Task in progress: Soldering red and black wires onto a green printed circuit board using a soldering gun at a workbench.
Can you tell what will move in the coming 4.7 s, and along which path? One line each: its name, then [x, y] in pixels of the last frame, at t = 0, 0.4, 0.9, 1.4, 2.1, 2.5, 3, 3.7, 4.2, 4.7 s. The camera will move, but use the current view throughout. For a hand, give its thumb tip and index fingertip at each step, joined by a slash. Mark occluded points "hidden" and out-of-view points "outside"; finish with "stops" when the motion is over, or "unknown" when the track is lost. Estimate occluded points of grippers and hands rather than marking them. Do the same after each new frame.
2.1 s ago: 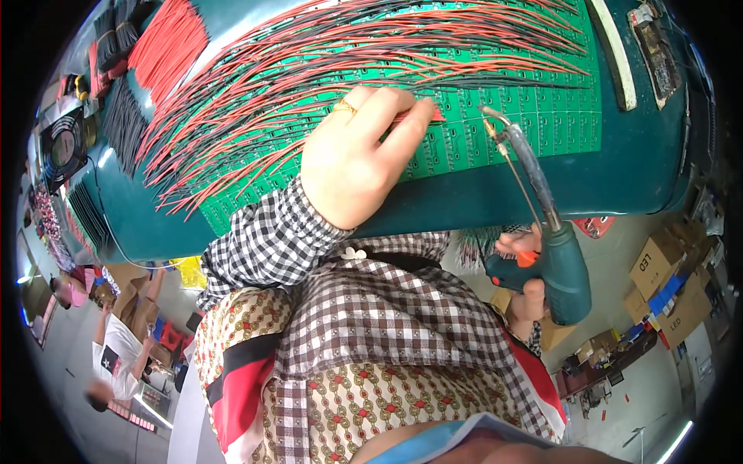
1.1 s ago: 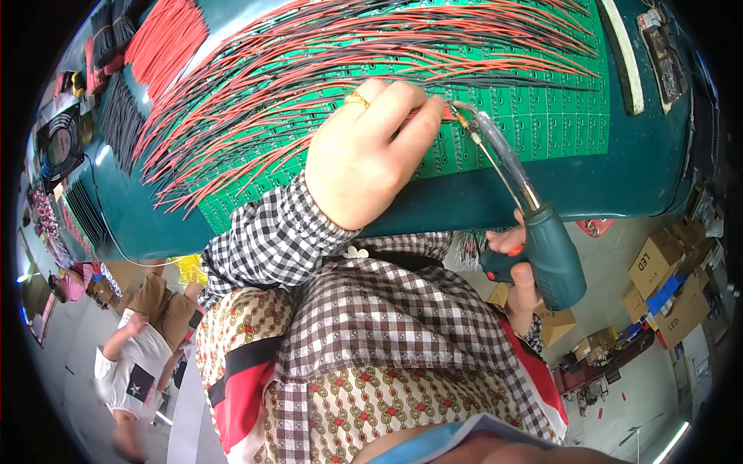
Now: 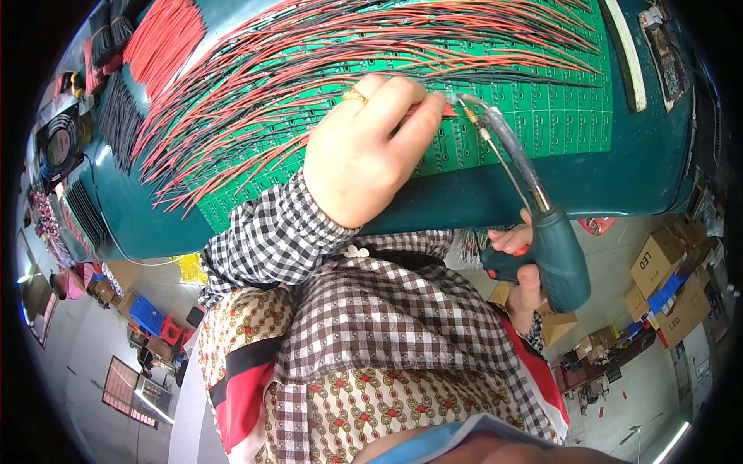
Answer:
teal soldering gun: [553, 238] [563, 240] [598, 238] [600, 251] [588, 229] [587, 210] [600, 163] [614, 237] [586, 253] [560, 261]
handful of short red wires: [417, 109] [417, 109] [426, 107] [390, 416] [393, 359] [338, 160] [313, 141] [356, 115] [398, 123] [397, 120]
left hand: [412, 129]/[436, 98] [415, 127]/[436, 98] [407, 113]/[433, 91] outside/[427, 459] [404, 385]/[460, 327] [328, 181]/[356, 153] [313, 162]/[334, 138] [328, 130]/[361, 107] [387, 135]/[419, 119] [385, 129]/[413, 112]
right hand: [524, 273]/[521, 205] [538, 275]/[529, 205] [597, 269]/[564, 198] [597, 281]/[580, 213] [583, 243]/[570, 199] [583, 229]/[565, 177] [603, 195]/[579, 152] [618, 266]/[595, 199] [580, 287]/[560, 210] [537, 303]/[537, 228]

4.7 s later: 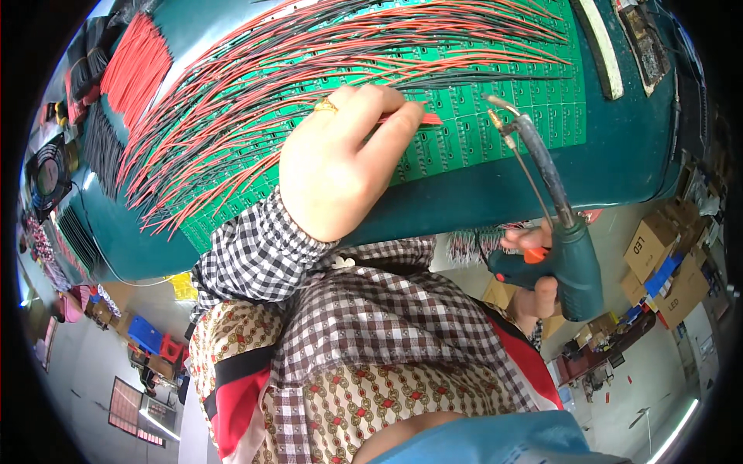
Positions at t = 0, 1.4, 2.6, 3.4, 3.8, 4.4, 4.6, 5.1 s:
teal soldering gun: [569, 247] [552, 238] [560, 238] [546, 234] [553, 236] [567, 239] [562, 237] [555, 233]
handful of short red wires: [397, 117] [402, 116] [408, 116] [404, 116] [402, 116] [422, 106] [422, 111] [416, 110]
left hand: [385, 128]/[415, 107] [398, 134]/[417, 106] [406, 137]/[427, 101] [404, 135]/[424, 102] [401, 135]/[424, 103] [422, 127]/[446, 88] [422, 130]/[445, 96] [416, 129]/[440, 97]
right hand: [552, 291]/[541, 217] [524, 278]/[518, 208] [537, 273]/[525, 208] [517, 270]/[514, 214] [529, 278]/[521, 207] [548, 270]/[539, 205] [542, 272]/[530, 207] [532, 268]/[525, 203]

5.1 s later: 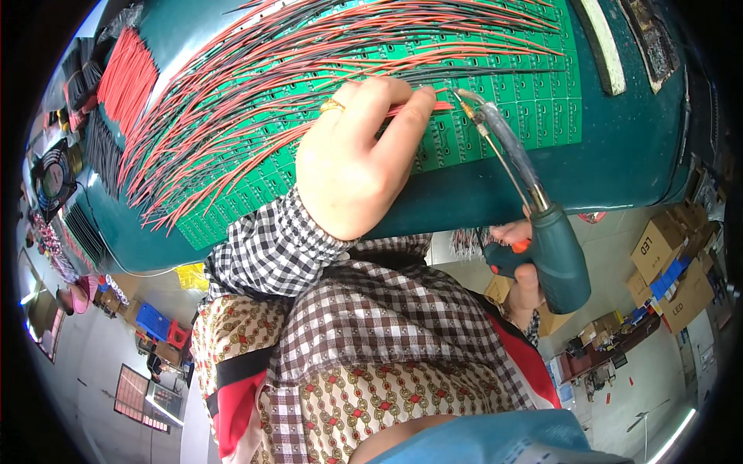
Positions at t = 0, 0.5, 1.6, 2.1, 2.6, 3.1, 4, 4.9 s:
teal soldering gun: [551, 238] [551, 237] [565, 243] [563, 251] [556, 247] [556, 242] [560, 241] [558, 259]
right hand: [523, 274]/[523, 204] [519, 272]/[522, 202] [539, 280]/[528, 210] [536, 291]/[526, 226] [523, 289]/[518, 235] [528, 277]/[514, 230] [532, 278]/[531, 206] [530, 294]/[521, 232]

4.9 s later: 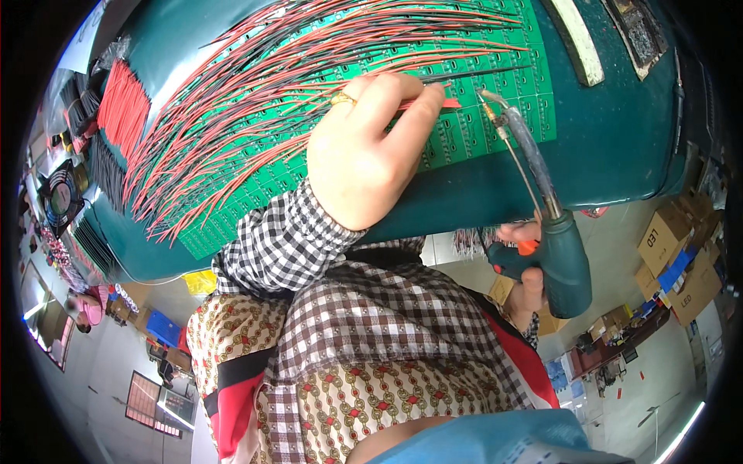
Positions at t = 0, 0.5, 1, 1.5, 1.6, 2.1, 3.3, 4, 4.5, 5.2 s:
teal soldering gun: [561, 242] [557, 234] [553, 231] [572, 236] [574, 236] [574, 246] hidden [564, 240] [581, 246] [564, 244]
handful of short red wires: [411, 104] [416, 104] [416, 104] [417, 104] [414, 103] [447, 109] hidden [430, 104] [456, 109] [444, 102]
right hand: [534, 277]/[524, 219] [525, 270]/[522, 206] [521, 268]/[523, 203] [543, 270]/[542, 201] [545, 269]/[543, 202] [549, 273]/[548, 209] unknown

